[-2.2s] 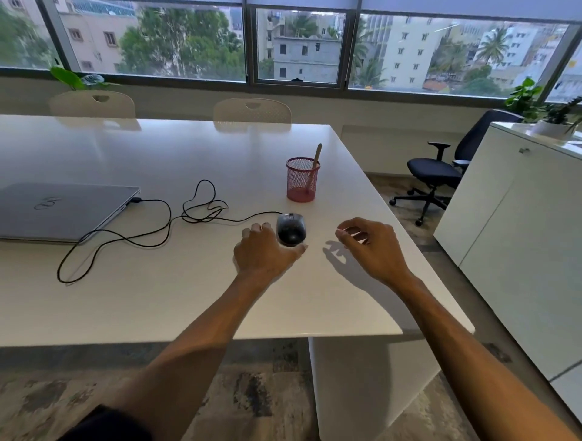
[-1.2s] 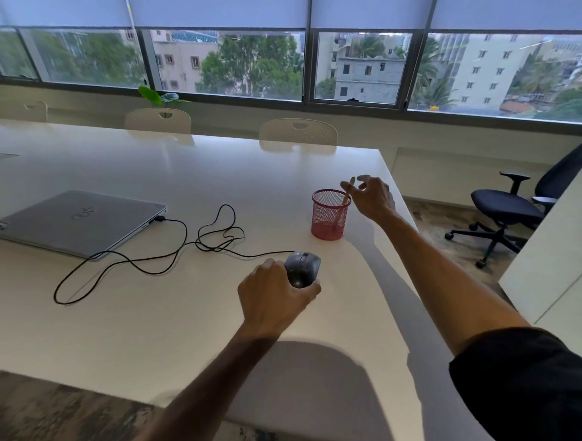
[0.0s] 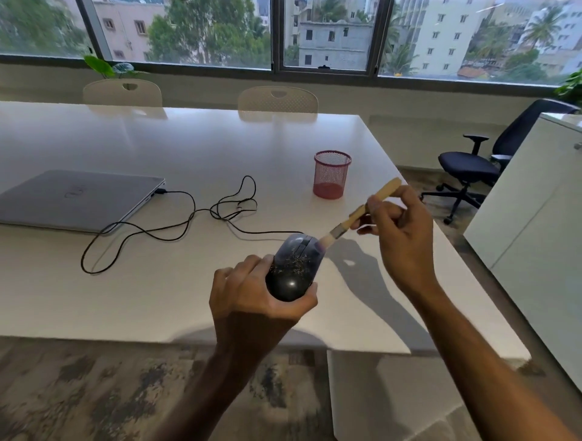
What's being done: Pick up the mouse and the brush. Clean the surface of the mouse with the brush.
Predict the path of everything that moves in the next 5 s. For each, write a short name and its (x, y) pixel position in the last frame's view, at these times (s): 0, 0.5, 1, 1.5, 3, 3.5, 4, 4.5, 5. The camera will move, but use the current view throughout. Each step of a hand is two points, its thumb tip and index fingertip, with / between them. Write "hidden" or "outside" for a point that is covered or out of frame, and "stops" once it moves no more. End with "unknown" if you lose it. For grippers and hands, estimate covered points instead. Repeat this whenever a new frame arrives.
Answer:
black wired computer mouse: (295, 267) (308, 325) outside outside outside outside outside outside outside
small wooden-handled brush: (362, 213) (394, 267) (496, 378) outside outside outside outside outside outside
left hand: (316, 286)/(282, 273) (330, 353)/(286, 323) outside outside outside outside outside outside outside
right hand: (375, 197)/(372, 200) (383, 272)/(374, 269) (490, 393)/(481, 377) outside outside outside outside outside outside

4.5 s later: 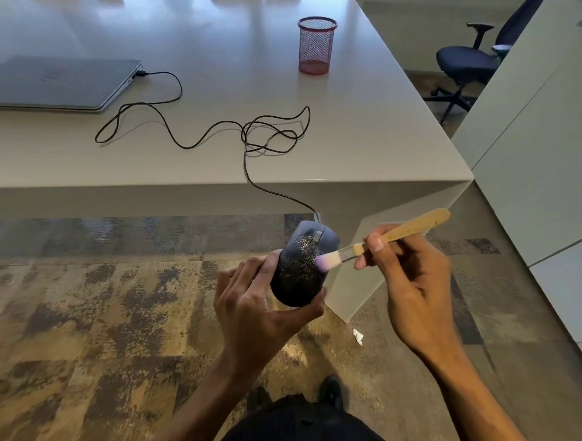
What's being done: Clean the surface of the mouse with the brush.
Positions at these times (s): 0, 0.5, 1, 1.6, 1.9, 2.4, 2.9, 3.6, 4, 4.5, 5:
small wooden-handled brush: (384, 238) (380, 238) (386, 240) (390, 228) (378, 236) (380, 247) (405, 233) (401, 249) (394, 270) (394, 262) (413, 237)
left hand: (325, 287)/(281, 256) (323, 294)/(279, 261) (322, 296)/(277, 261) (325, 298)/(281, 261) (328, 299)/(283, 261) (333, 298)/(286, 259) (327, 296)/(282, 259) (326, 291)/(282, 259) (323, 289)/(280, 257) (323, 291)/(279, 258) (329, 299)/(284, 259)
right hand: (377, 234)/(364, 237) (376, 229)/(366, 232) (374, 234)/(370, 233) (376, 222)/(373, 220) (365, 231)/(363, 227) (368, 243)/(361, 240) (388, 227)/(381, 224) (391, 243)/(381, 242) (376, 267)/(365, 269) (385, 257)/(378, 254) (400, 233)/(391, 230)

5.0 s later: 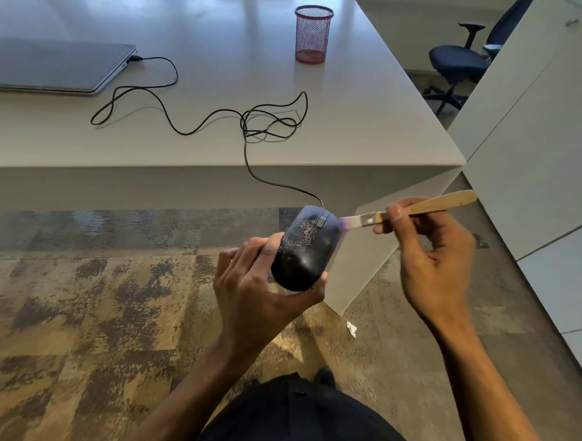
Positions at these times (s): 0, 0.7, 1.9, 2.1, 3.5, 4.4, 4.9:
small wooden-handled brush: (408, 210) (413, 210) (378, 236) (354, 241) (361, 211) (387, 183) (362, 191)
left hand: (327, 273)/(282, 237) (331, 274)/(285, 240) (328, 275)/(286, 243) (328, 274)/(285, 242) (330, 278)/(286, 241) stops
right hand: (396, 207)/(387, 204) (402, 204)/(391, 205) (361, 236)/(349, 239) (344, 236)/(332, 239) (347, 208)/(336, 215) (379, 175)/(366, 181) (354, 182)/(344, 190)

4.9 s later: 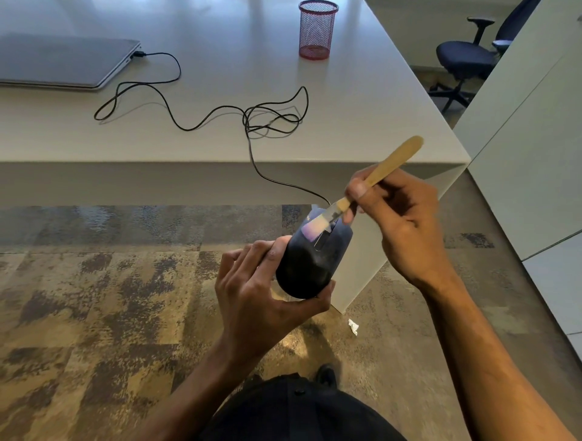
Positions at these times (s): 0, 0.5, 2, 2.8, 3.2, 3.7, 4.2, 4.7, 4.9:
black wired computer mouse: (314, 253) (314, 254) (316, 235) (324, 238) (323, 240) (322, 241) stops
small wooden-handled brush: (363, 187) (363, 178) (411, 194) (409, 194) (406, 191) (367, 243) (370, 233) (377, 214) (359, 216)
left hand: (332, 278)/(290, 241) (331, 279)/(289, 240) (332, 257)/(294, 227) (343, 260)/(302, 230) (339, 262)/(299, 232) (339, 266)/(297, 231) stops
right hand: (354, 178)/(345, 187) (354, 172)/(345, 183) (411, 186)/(396, 191) (407, 186)/(394, 189) (401, 184)/(395, 184) (357, 241)/(345, 239) (364, 226)/(352, 235) (367, 211)/(353, 216) (351, 213)/(338, 219)

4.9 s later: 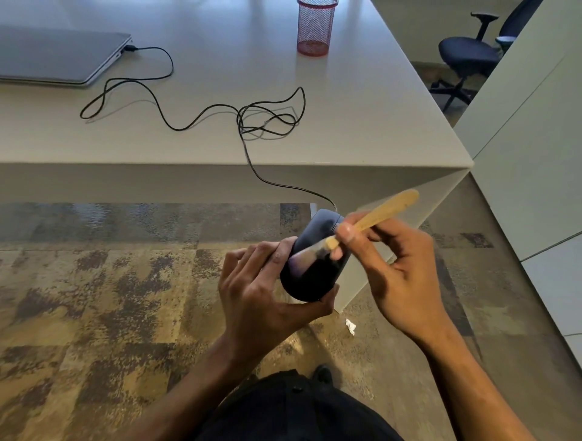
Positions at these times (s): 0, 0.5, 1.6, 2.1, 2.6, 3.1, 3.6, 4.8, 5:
black wired computer mouse: (316, 256) (319, 260) (312, 253) (315, 255) (321, 260) (326, 264) (327, 269) (322, 264) (323, 265)
small wooden-handled brush: (356, 228) (380, 203) (377, 263) (424, 235) (443, 218) (440, 218) (400, 227) (396, 205) (394, 216)
left hand: (335, 281)/(293, 239) (336, 287)/(294, 244) (328, 281)/(285, 240) (333, 281)/(290, 243) (339, 288)/(295, 246) (343, 293)/(300, 248) (344, 297)/(300, 251) (339, 294)/(297, 249) (340, 293)/(297, 247)
right hand: (347, 225)/(333, 231) (372, 190)/(365, 191) (363, 257)/(351, 261) (414, 225)/(400, 226) (430, 205)/(422, 203) (423, 211)/(419, 206) (384, 217)/(380, 211) (386, 201)/(381, 197) (378, 210)/(374, 209)

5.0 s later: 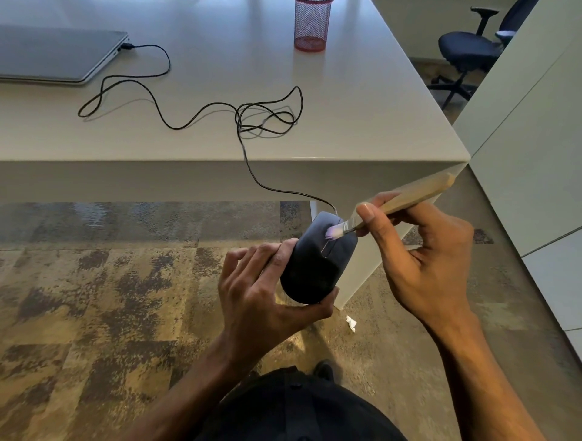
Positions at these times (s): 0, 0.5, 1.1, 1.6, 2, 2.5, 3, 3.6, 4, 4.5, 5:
small wooden-handled brush: (387, 207) (385, 206) (384, 209) (398, 197) (405, 196) (420, 208) (402, 238) (401, 230) (391, 249) (393, 233) (394, 221)
right hand: (371, 202)/(368, 201) (368, 203)/(363, 202) (364, 208)/(360, 209) (378, 197)/(372, 200) (392, 191)/(388, 190) (406, 198)/(401, 201) (378, 227)/(367, 235) (380, 222)/(376, 212) (364, 240)/(363, 231) (372, 221)/(377, 210) (377, 211)/(378, 201)

